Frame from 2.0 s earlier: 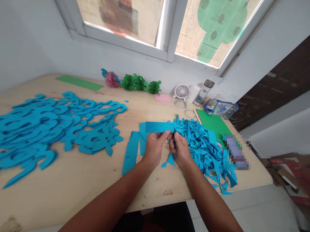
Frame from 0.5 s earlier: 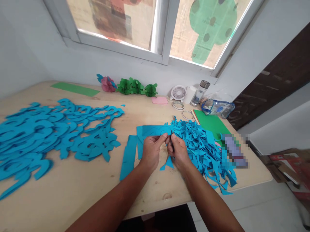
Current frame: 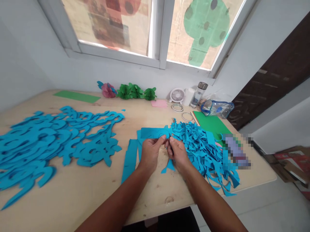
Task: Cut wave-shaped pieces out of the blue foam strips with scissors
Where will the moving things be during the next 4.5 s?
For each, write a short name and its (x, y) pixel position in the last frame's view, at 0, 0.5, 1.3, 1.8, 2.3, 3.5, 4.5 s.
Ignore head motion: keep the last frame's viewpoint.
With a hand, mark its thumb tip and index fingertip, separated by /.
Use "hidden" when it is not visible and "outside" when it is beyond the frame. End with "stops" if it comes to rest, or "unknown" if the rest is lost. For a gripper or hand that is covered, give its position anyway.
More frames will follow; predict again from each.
left hand: (168, 136)/(166, 148) (169, 136)/(166, 148) (167, 138)/(165, 146) (166, 139)/(164, 148) (165, 137)/(163, 142) (167, 139)/(164, 146) (167, 139)/(164, 145)

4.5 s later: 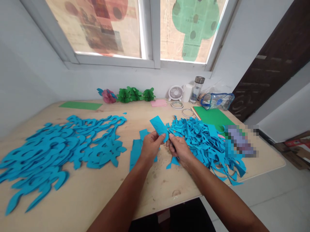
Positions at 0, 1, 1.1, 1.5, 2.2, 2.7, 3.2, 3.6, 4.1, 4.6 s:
blue foam strip: (159, 127) (161, 127) (162, 127) (163, 128) (164, 128) (165, 129) (166, 129) (167, 130) (166, 130) (164, 133)

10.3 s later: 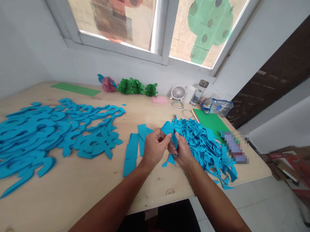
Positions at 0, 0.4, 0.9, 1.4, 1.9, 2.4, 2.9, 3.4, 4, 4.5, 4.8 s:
blue foam strip: (170, 131) (170, 131) (169, 131) (170, 131) (169, 131) (168, 132) (167, 133) (168, 135) (166, 136) stops
small dark scissors: (176, 147) (177, 147) (176, 146) (176, 144) (175, 144) (174, 144) (172, 141) stops
left hand: (171, 134)/(169, 140) (174, 135)/(169, 141) (171, 135)/(167, 142) (171, 135)/(166, 141) (169, 133)/(165, 140) (167, 132)/(162, 140) (167, 131)/(164, 137) stops
right hand: (175, 132)/(173, 148) (176, 132)/(174, 148) (175, 132)/(170, 145) (174, 132)/(168, 144) (173, 132)/(168, 144) (171, 132)/(171, 146) (170, 132)/(168, 145) (171, 132)/(166, 146) (171, 132)/(169, 144) (170, 132)/(170, 146) (170, 132)/(170, 147)

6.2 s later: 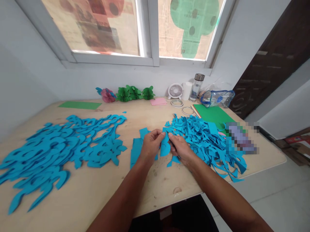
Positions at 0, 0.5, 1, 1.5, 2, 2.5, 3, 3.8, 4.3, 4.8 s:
blue foam strip: (165, 141) (165, 142) (164, 145) (162, 147) (160, 148) (159, 149) (155, 151) (164, 142) (165, 133) (157, 127)
small dark scissors: (171, 142) (171, 141) (170, 141) (170, 141) (169, 140) (169, 141) (166, 141) (172, 136) (177, 131) (176, 143)
left hand: (168, 134)/(165, 139) (168, 133)/(166, 139) (169, 134)/(166, 139) (169, 135)/(166, 141) (167, 135)/(165, 140) (168, 136)/(165, 142) (165, 139)/(162, 143) (166, 132)/(164, 134) (167, 133)/(163, 135) (161, 130)/(157, 132)
right hand: (167, 132)/(172, 146) (167, 133)/(173, 146) (167, 133)/(173, 148) (166, 134)/(172, 148) (166, 134)/(172, 148) (166, 134)/(168, 147) (164, 137)/(167, 149) (163, 142)/(168, 143) (172, 130)/(171, 136) (172, 130)/(169, 138)

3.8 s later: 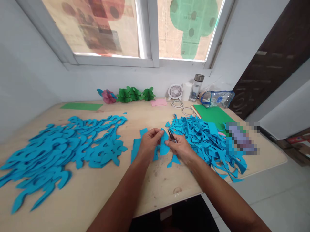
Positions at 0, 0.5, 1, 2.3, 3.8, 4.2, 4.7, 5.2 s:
blue foam strip: (164, 142) (165, 133) (157, 127) stops
small dark scissors: (172, 137) (177, 131) (176, 143) (173, 143) (172, 143) (171, 142) stops
left hand: (166, 132)/(164, 135) (167, 133)/(163, 135) (161, 131)/(157, 132) (164, 131)/(162, 133) (164, 131)/(162, 133) (167, 131)/(165, 139) (168, 133)/(166, 143) (166, 134)/(165, 139)
right hand: (163, 142)/(168, 143) (172, 131)/(171, 136) (172, 131)/(169, 138) (168, 132)/(167, 142) (168, 133)/(168, 142) stops

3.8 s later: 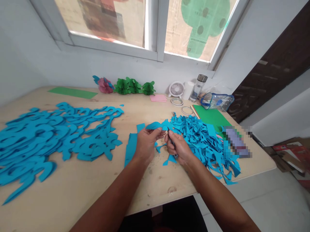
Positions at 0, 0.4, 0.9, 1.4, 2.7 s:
left hand: (164, 128)/(162, 131) (167, 129)/(165, 136) (168, 131)/(165, 141) (166, 132)/(164, 137) (166, 133)/(163, 136)

